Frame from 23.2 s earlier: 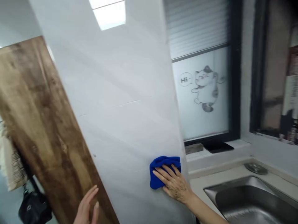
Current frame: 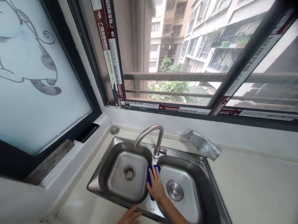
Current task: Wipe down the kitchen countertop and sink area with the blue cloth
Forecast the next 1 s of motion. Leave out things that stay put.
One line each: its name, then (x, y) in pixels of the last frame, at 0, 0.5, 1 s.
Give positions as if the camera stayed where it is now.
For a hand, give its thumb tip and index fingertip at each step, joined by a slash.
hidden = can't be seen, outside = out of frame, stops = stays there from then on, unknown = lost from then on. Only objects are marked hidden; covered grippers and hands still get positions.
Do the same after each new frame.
blue cleaning cloth: (153, 179) (162, 197) (143, 217)
right hand: (150, 182)/(149, 169) (164, 191)/(163, 185) (153, 205)/(150, 193)

